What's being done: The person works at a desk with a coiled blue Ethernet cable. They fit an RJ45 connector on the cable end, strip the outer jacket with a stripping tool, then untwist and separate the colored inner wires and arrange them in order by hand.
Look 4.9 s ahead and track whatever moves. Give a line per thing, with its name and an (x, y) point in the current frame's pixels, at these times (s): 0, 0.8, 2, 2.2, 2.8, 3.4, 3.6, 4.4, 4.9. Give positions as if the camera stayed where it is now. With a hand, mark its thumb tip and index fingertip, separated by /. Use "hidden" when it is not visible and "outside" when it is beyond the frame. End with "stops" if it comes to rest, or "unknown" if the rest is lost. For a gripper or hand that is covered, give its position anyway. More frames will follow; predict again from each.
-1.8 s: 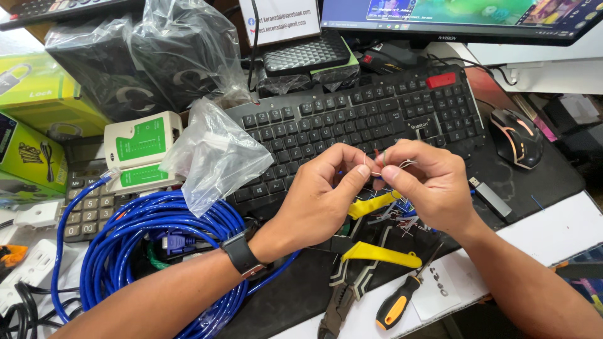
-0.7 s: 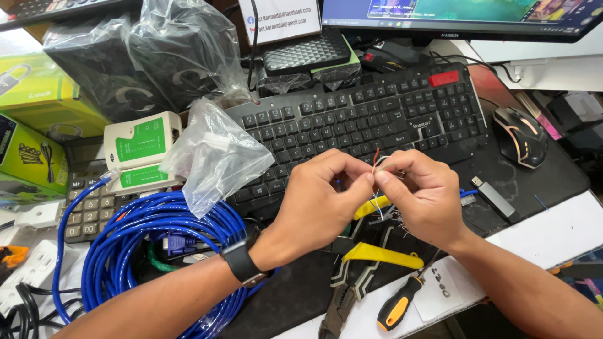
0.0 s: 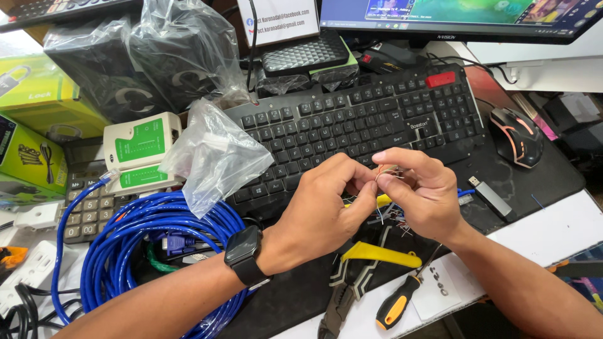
blue Ethernet cable end with exposed colored wires: (377, 178) (384, 174) (384, 180) (377, 168) (372, 165) (371, 167) (369, 165) (384, 179) (377, 169)
left hand: (376, 188)/(376, 180) (375, 179)/(375, 169) (378, 185)/(378, 184) (370, 171)/(373, 169) (364, 165)/(372, 162) (363, 165)/(372, 167) (361, 161)/(369, 163) (380, 188)/(377, 183) (371, 175)/(372, 173)
right hand: (385, 180)/(380, 158) (398, 161)/(401, 154) (402, 167)/(400, 157) (417, 151)/(400, 140) (392, 172)/(394, 171) (387, 165)/(385, 166) (393, 165)/(396, 165) (388, 170)/(393, 163) (383, 171)/(382, 170)

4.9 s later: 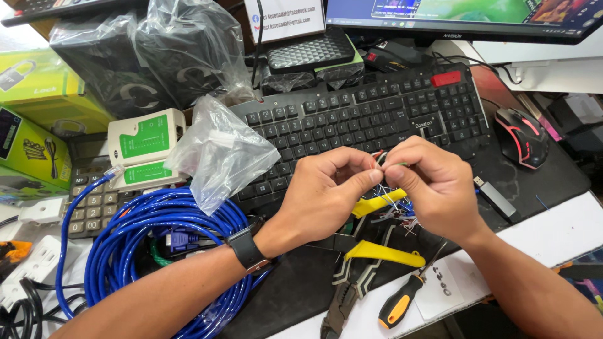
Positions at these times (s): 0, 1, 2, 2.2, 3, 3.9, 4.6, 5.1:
left hand: (376, 174)/(377, 172) (370, 164)/(372, 165) (385, 187)/(380, 181) (385, 187)/(381, 180) (375, 171)/(377, 170) (377, 175)/(373, 172) (377, 179)/(375, 176) (378, 183)/(379, 181)
right hand: (388, 170)/(387, 168) (411, 171)/(413, 156) (398, 163)/(402, 167) (393, 168)/(397, 168) (388, 183)/(393, 183) (392, 177)/(388, 170) (405, 166)/(400, 166) (412, 170)/(393, 181)

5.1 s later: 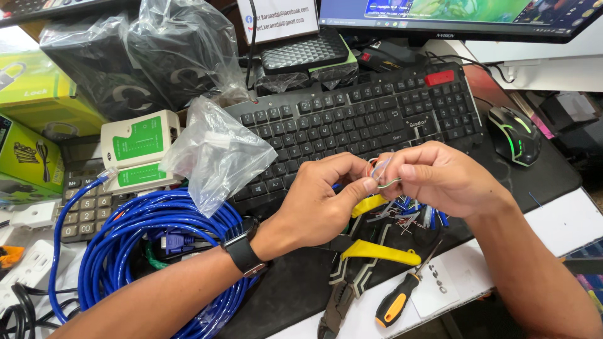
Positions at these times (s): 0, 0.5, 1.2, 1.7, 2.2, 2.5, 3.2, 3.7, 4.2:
blue Ethernet cable end with exposed colored wires: (376, 176) (383, 186) (378, 179) (369, 167) (381, 186) (368, 167) (357, 163) (368, 164) (372, 171)
left hand: (374, 182)/(374, 180) (377, 196)/(378, 191) (375, 188)/(371, 184) (369, 176)/(368, 172) (371, 191)/(382, 182) (363, 174)/(366, 173) (358, 166)/(364, 172) (365, 167)/(370, 170) (368, 177)/(373, 177)
right hand: (407, 169)/(388, 180) (396, 176)/(393, 189) (395, 163)/(387, 177) (384, 175)/(381, 175) (377, 170)/(373, 181) (384, 173)/(385, 172) (366, 191)/(363, 187) (389, 169)/(389, 169) (408, 162)/(395, 156)

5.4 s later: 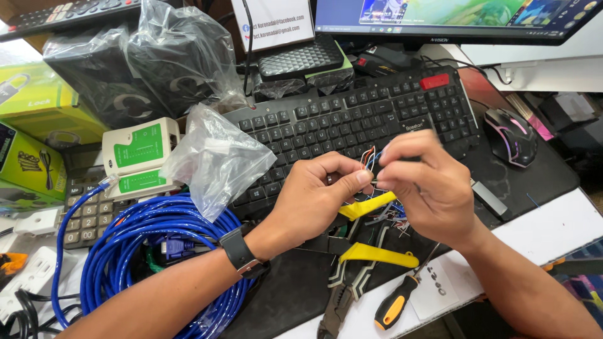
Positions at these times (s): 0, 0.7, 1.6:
right hand: (379, 178)/(384, 173) (393, 168)/(384, 172) (381, 176)/(377, 164)

